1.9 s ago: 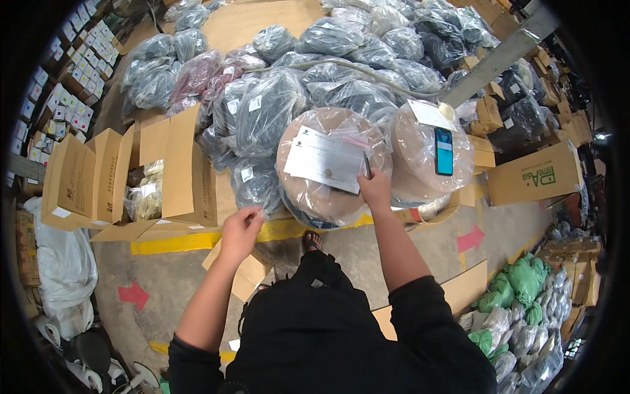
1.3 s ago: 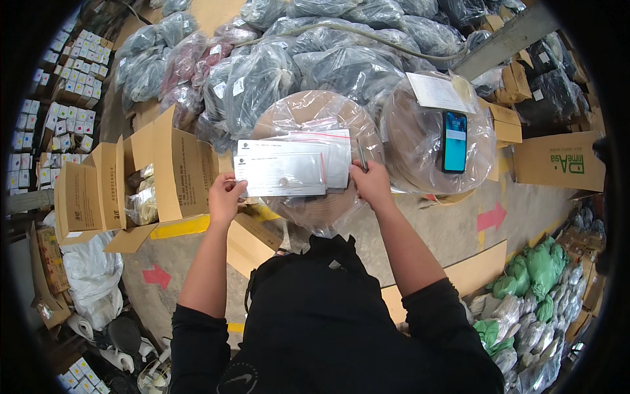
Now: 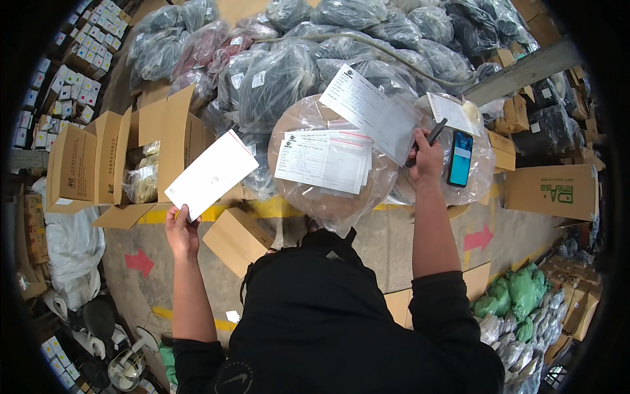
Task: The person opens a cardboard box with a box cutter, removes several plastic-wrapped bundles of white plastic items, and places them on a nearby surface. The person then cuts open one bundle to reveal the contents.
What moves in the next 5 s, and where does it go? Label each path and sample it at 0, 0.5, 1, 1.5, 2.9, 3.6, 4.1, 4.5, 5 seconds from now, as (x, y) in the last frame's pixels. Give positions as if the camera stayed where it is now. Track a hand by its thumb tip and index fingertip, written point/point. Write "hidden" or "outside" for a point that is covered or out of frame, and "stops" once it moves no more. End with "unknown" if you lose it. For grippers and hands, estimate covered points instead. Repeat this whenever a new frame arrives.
box cutter: (434, 133) (375, 157) (440, 170) (395, 163) (261, 263) (263, 266) (321, 241) (238, 252) (155, 228)
white paper form in a clear sleeve: (212, 175) (207, 186) (247, 167) hidden hidden hidden hidden hidden hidden
stack of sleeved paper forms: (323, 161) (343, 140) (417, 119) (340, 160) stops
printed paper form in a clear sleeve: (368, 113) (321, 162) hidden hidden hidden hidden hidden hidden hidden
left hand: (183, 206)/(179, 208) (183, 215)/(180, 215) (215, 189)/(211, 187) (288, 156)/(292, 164) (232, 307)/(235, 303) (201, 321)/(204, 316) (118, 247)/(120, 245) (133, 187)/(126, 170) (100, 188)/(100, 179)
right hand: (418, 128)/(417, 131) (357, 166)/(373, 161) (441, 143)/(443, 136) (377, 163)/(382, 158) (268, 275)/(263, 269) (264, 273)/(266, 264) (312, 243)/(314, 245) (230, 254)/(236, 252) (154, 234)/(153, 221)

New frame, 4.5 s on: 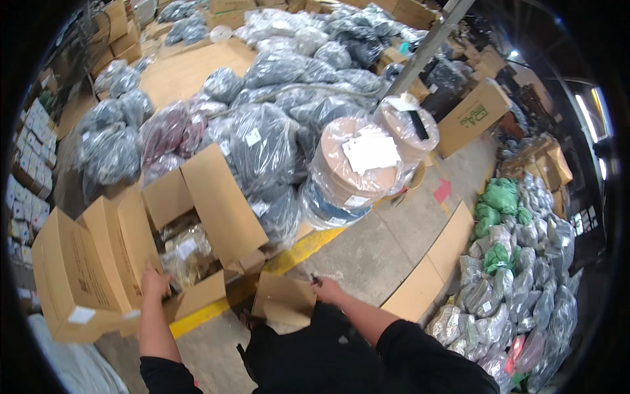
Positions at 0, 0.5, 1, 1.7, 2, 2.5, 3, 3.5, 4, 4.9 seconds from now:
box cutter: (316, 281) (223, 306) (201, 297) (278, 238) (212, 237) (239, 216) (225, 234) (243, 243) (199, 273) (192, 268)
cardboard box of yellowish bagged items: (189, 241) (179, 247) (174, 249) (177, 248) (169, 252) (180, 241) (179, 242) (182, 244) (172, 245) (171, 240)
left hand: (168, 276)/(148, 261) (120, 293)/(115, 283) (124, 290)/(118, 288) (130, 302)/(134, 312) (131, 301)/(135, 312) (132, 308)/(132, 309) (128, 305)/(131, 310) (166, 294)/(147, 293) (119, 294)/(121, 283) (130, 295)/(121, 284)
right hand: (312, 286)/(312, 284) (226, 312)/(215, 301) (205, 301)/(200, 284) (269, 228)/(270, 232) (200, 242)/(208, 239) (233, 228)/(239, 222) (218, 240)/(229, 234) (227, 244)/(236, 248) (192, 279)/(192, 255) (196, 269)/(196, 265)

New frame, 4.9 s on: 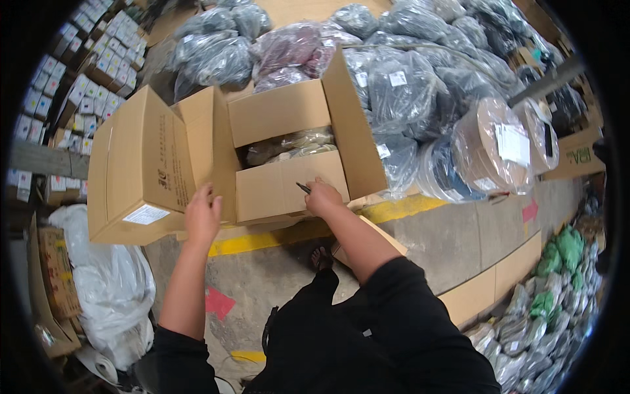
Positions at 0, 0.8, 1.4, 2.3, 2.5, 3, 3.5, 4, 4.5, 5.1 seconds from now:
box cutter: (305, 189) (318, 209) (410, 286) (448, 300) (447, 297) (423, 277) (398, 283) (339, 336) (338, 339) (313, 335)
left hand: (220, 202)/(211, 187) (284, 243)/(269, 213) (277, 229)/(264, 209) (339, 329)/(330, 321) (324, 323)/(314, 321) (332, 338)/(323, 333) (312, 372)/(309, 371) (251, 376)/(250, 375) (270, 372)/(270, 369) (257, 368)/(257, 366)
right hand: (310, 192)/(310, 188) (327, 216)/(322, 196) (408, 292)/(411, 291) (448, 307)/(446, 304) (449, 303)/(450, 296) (427, 284)/(423, 275) (403, 292)/(403, 282) (341, 346)/(345, 336) (341, 347)/(343, 339) (320, 343)/(319, 334)

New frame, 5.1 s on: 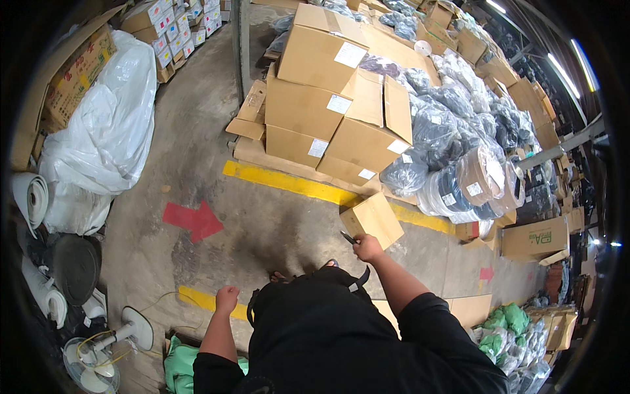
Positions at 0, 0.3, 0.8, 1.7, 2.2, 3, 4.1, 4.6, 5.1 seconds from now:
box cutter: (349, 238) (364, 258) (363, 252) (370, 263) (375, 267) (369, 267) (367, 267) (368, 263) (375, 245)
left hand: (237, 289)/(235, 290) (234, 274)/(231, 273) (234, 275)/(230, 272) (241, 292)/(238, 291) (244, 296)/(241, 296) (244, 297)/(242, 297) (244, 314)/(248, 313) (248, 308)/(246, 306) (240, 294)/(239, 298)
right hand: (356, 246)/(353, 242) (369, 266)/(366, 265) (368, 261)/(365, 254) (363, 266)/(368, 263) (368, 269)/(373, 266) (363, 270)/(367, 267) (361, 271)/(364, 268) (363, 267)/(366, 264) (370, 244)/(372, 240)

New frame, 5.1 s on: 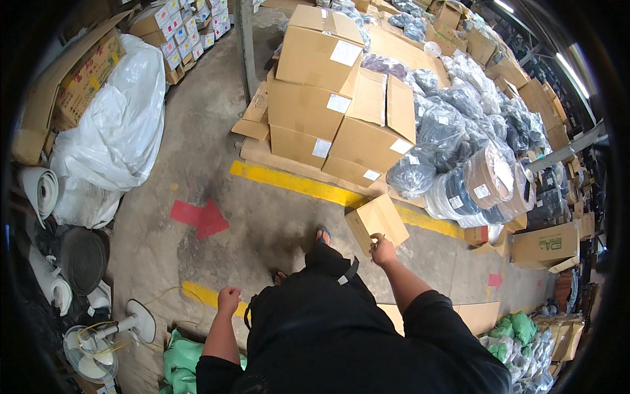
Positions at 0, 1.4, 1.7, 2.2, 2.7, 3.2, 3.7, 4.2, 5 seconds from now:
box cutter: (374, 246) (366, 50) (385, 58) (415, 74) (442, 92) (376, 70) (321, 101) (304, 105) (338, 65)
taped cardboard box with white label: (320, 49) (320, 35) (339, 27) (416, 56) (395, 83) stops
cardboard box of white bagged items: (309, 107) (309, 107) (309, 107) (309, 107) (317, 74) (318, 75) (317, 78) (319, 74) (316, 67)
left hand: (238, 290)/(237, 294) (285, 15)/(293, 21) (304, 2)/(313, 8) (384, 42)/(389, 42) (334, 81)/(329, 80) (316, 80)/(311, 76) (301, 86)/(309, 85) (300, 81)/(308, 80) (295, 72)/(301, 67)
right hand: (369, 245)/(371, 241) (362, 38)/(349, 42) (388, 28)/(376, 33) (457, 71)/(450, 70) (442, 81)/(445, 87) (365, 70)/(378, 72) (320, 103)/(316, 108) (303, 105)/(301, 116) (337, 63)/(334, 67)

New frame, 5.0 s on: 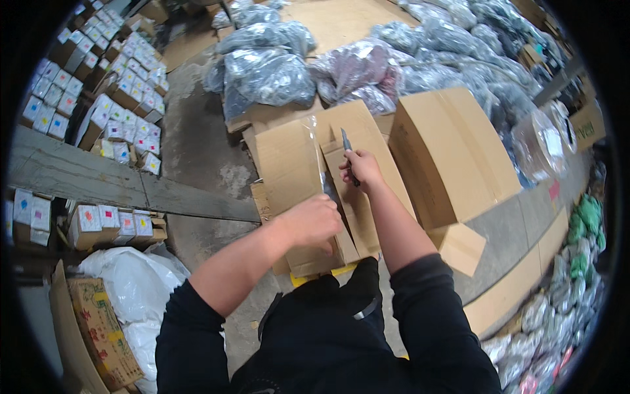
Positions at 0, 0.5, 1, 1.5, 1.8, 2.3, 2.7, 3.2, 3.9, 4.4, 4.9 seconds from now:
box cutter: (348, 153) (314, 130) (321, 157) (376, 217) (361, 266) (350, 270) (351, 268) (390, 257) (420, 161) (430, 176) (473, 158)
cardboard box of white bagged items: (330, 187) (327, 174) (314, 190) (294, 204) (311, 204) (318, 197) (329, 190) (330, 204) (324, 189) (329, 193) (329, 199)
left hand: (327, 252)/(326, 232) (324, 243)/(321, 239) (257, 292)/(261, 262) (276, 274)/(260, 235) (325, 269)/(308, 234) (293, 265)/(286, 247) (335, 194)/(322, 196) (394, 182)/(398, 182) (318, 217)/(303, 212) (308, 290)/(306, 280) (308, 306)/(305, 290)
right hand: (346, 150)/(344, 158) (311, 137)/(312, 143) (320, 153)/(318, 160) (378, 228)/(381, 231) (359, 274)/(362, 278) (349, 281)/(352, 284) (351, 280)/(352, 283) (381, 264)/(385, 264) (417, 174)/(415, 175) (427, 173)/(414, 175) (468, 153)/(457, 148)

